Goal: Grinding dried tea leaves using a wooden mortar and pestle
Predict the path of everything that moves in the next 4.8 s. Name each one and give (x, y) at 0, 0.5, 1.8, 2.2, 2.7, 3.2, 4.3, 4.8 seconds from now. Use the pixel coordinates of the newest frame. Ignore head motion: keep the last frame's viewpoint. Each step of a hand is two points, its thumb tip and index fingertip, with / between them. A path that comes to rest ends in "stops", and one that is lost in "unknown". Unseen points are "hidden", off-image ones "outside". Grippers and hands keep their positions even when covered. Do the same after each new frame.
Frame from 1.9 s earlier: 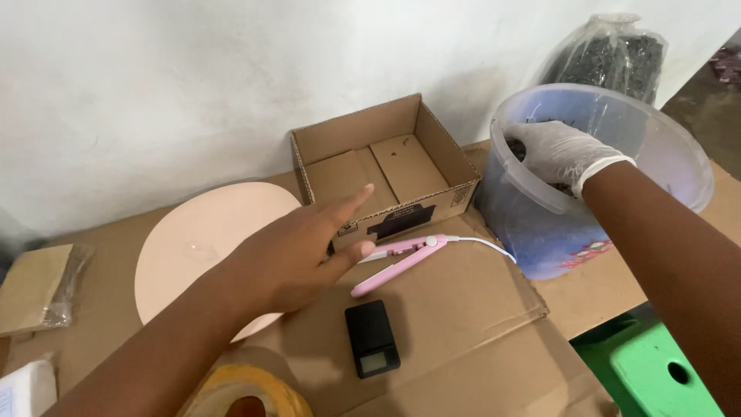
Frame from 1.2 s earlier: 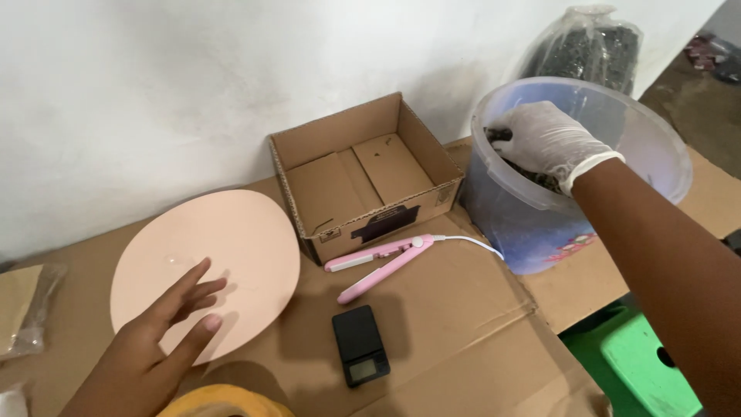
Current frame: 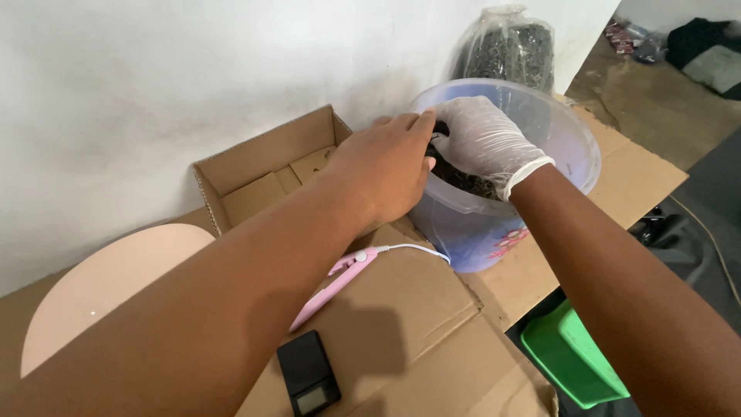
small bunch of dried tea leaves with a twig: (440, 127) (448, 124) (440, 84) (444, 89) (405, 86) (174, 260) outside outside
left hand: (429, 157)/(430, 120) (418, 149)/(426, 126) (443, 98)/(428, 76) (439, 103)/(438, 104) (403, 98)/(396, 74) (167, 287)/(203, 272) outside outside
right hand: (431, 135)/(426, 132) (439, 127)/(431, 123) (454, 80)/(441, 74) (460, 87)/(441, 81) (419, 81)/(400, 80) (159, 254)/(142, 252) outside outside

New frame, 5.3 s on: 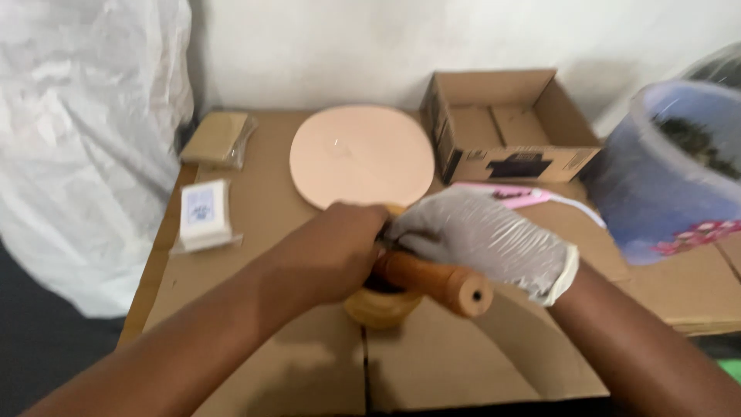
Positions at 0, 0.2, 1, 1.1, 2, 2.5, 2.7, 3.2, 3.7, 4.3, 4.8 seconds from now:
wooden mortar: (381, 294) (381, 294) (391, 278) (392, 276) (413, 286) (413, 286) (413, 286) hidden hidden hidden hidden
left hand: (394, 243)/(393, 237) (390, 254)/(394, 251) (398, 335)/(402, 241) (400, 322)/(405, 230) (391, 213)/(416, 187) (535, 165)/(542, 143) (577, 149)/(568, 139) (602, 152)/(587, 150) (605, 154)/(606, 150) (637, 126)/(635, 132) (664, 139)/(646, 122)
right hand: (400, 246)/(381, 243) (405, 249)/(389, 252) (435, 269)/(411, 264) (432, 267)/(403, 257) (436, 196)/(417, 185) (566, 142)/(583, 164) (600, 139)/(602, 148) (614, 165)/(609, 152) (627, 174)/(635, 161) (691, 149)/(695, 118) (709, 129)/(698, 112)

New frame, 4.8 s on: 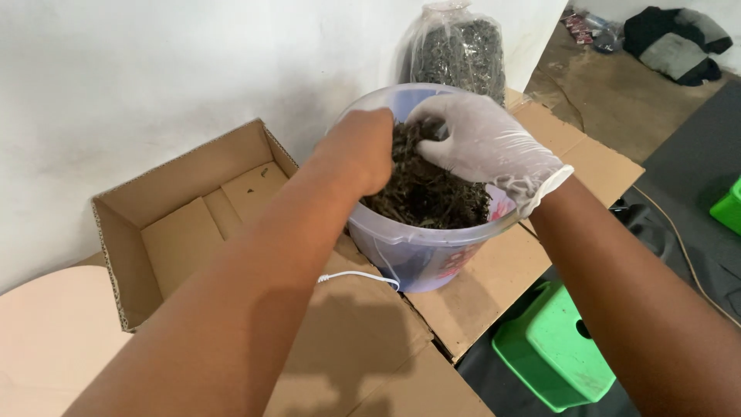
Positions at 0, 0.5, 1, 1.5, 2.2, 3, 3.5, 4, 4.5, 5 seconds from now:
large clump of dried tea leaves: (417, 133) (431, 117) (423, 106) (444, 73) (427, 89) (411, 111) (407, 116) (363, 124) (123, 287) outside
left hand: (396, 154)/(379, 137) (413, 178)/(393, 156) (415, 161)/(406, 108) (431, 168)/(411, 90) (403, 130)/(404, 113) (397, 141)/(411, 106) (402, 141)/(411, 97) (363, 151)/(358, 87) (145, 321)/(136, 216) outside/(27, 356)
right hand: (415, 142)/(403, 122) (434, 126)/(426, 110) (430, 111)/(425, 108) (447, 82)/(445, 74) (451, 91)/(448, 84) (423, 124)/(409, 93) (422, 128)/(409, 100) (381, 143)/(363, 105) (124, 327)/(84, 274) outside/(9, 349)

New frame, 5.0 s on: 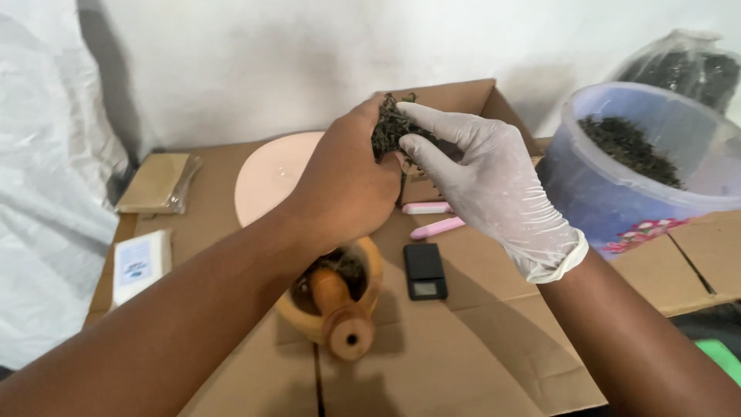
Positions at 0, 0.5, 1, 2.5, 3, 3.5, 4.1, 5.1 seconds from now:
wooden pestle: (338, 310) (338, 310) (338, 310) (341, 208) (333, 203) (341, 203) (304, 222) (306, 218)
wooden mortar: (330, 290) (330, 290) (330, 290) (330, 290) (330, 290) (320, 277) (322, 268) (321, 270)
large clump of dried tea leaves: (394, 126) (356, 154) (352, 201) hidden hidden hidden hidden hidden
left hand: (395, 153)/(417, 107) (361, 177)/(365, 120) (338, 206)/(340, 177) (290, 267)/(315, 282) (318, 271)/(324, 257) (359, 319)/(338, 231) (339, 256)/(310, 264) (337, 255)/(319, 253)
right hand: (404, 141)/(384, 111) (372, 168)/(358, 131) (370, 202)/(377, 212) (355, 206)/(346, 187) (339, 202)/(340, 196) (346, 213)/(342, 181) (369, 209)/(341, 178) (372, 228)/(361, 215)

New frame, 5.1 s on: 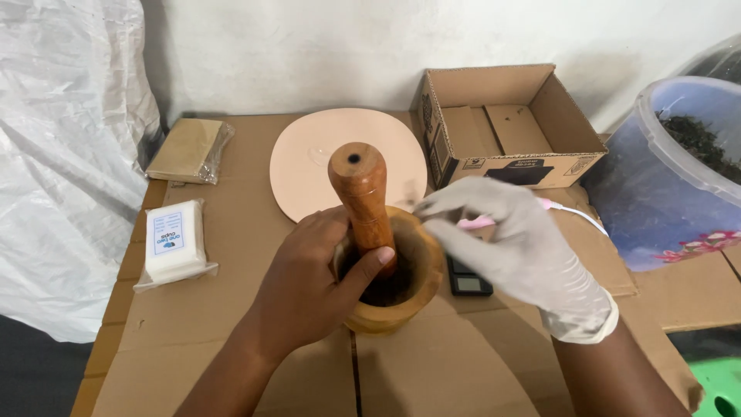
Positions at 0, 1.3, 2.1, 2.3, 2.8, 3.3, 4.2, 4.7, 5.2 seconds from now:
wooden pestle: (367, 208) (399, 235) (400, 233) (433, 220) (452, 224) (471, 227) (401, 233) (400, 237) (446, 233)
wooden mortar: (386, 269) (378, 267) (376, 271) (379, 267) (381, 268) (376, 262) stops
left hand: (386, 251)/(365, 246) (395, 339)/(350, 211) (370, 348)/(345, 222) (377, 341)/(341, 221) (383, 339)/(334, 211) (385, 328)/(328, 207) (383, 327)/(334, 214) stops
right hand: (427, 229)/(418, 214) (381, 261)/(385, 225) (388, 251)/(387, 224) (427, 241)/(422, 198) (437, 245)/(430, 209) (452, 249)/(448, 202) (391, 248)/(387, 219) (392, 252)/(386, 228) (430, 252)/(426, 205)

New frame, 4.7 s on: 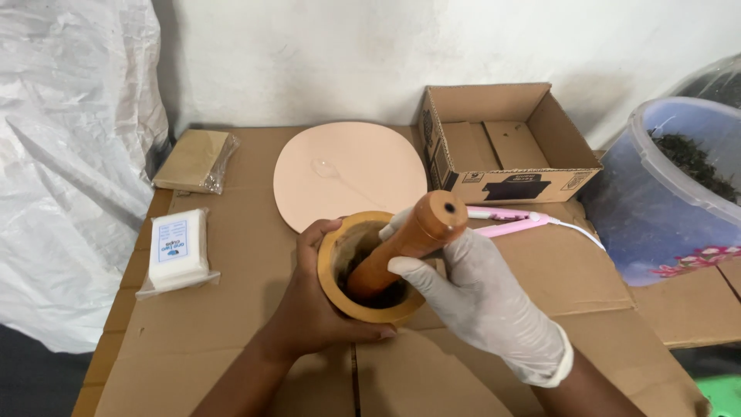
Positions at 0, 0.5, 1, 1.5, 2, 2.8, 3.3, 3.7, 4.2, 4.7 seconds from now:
wooden pestle: (403, 246) (448, 241) (417, 233) (419, 233) (429, 233) (415, 229) (435, 233) (425, 224) (415, 236) (449, 225)
right hand: (395, 260)/(389, 236) (432, 260)/(428, 214) (405, 248)/(401, 223) (408, 253)/(406, 219) (422, 245)/(415, 220) (405, 241)/(408, 219) (419, 250)/(413, 227) (414, 236)/(409, 216) (406, 253)/(401, 221) (439, 243)/(440, 199)

